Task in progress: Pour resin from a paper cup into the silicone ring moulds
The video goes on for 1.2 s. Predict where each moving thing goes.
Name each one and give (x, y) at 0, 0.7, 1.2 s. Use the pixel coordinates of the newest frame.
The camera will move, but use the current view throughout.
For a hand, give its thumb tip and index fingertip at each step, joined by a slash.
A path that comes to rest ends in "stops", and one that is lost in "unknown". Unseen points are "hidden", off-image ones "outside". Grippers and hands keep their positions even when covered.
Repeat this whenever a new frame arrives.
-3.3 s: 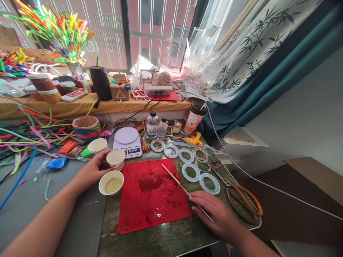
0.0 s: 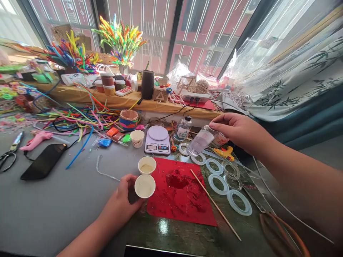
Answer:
small clear bottle with black cap: (200, 141) (193, 153) (172, 165)
left hand: (142, 196)/(134, 180) (130, 183)/(123, 171) (171, 179)/(165, 154)
right hand: (204, 124)/(210, 127) (198, 138)/(200, 138) (182, 152)/(175, 149)

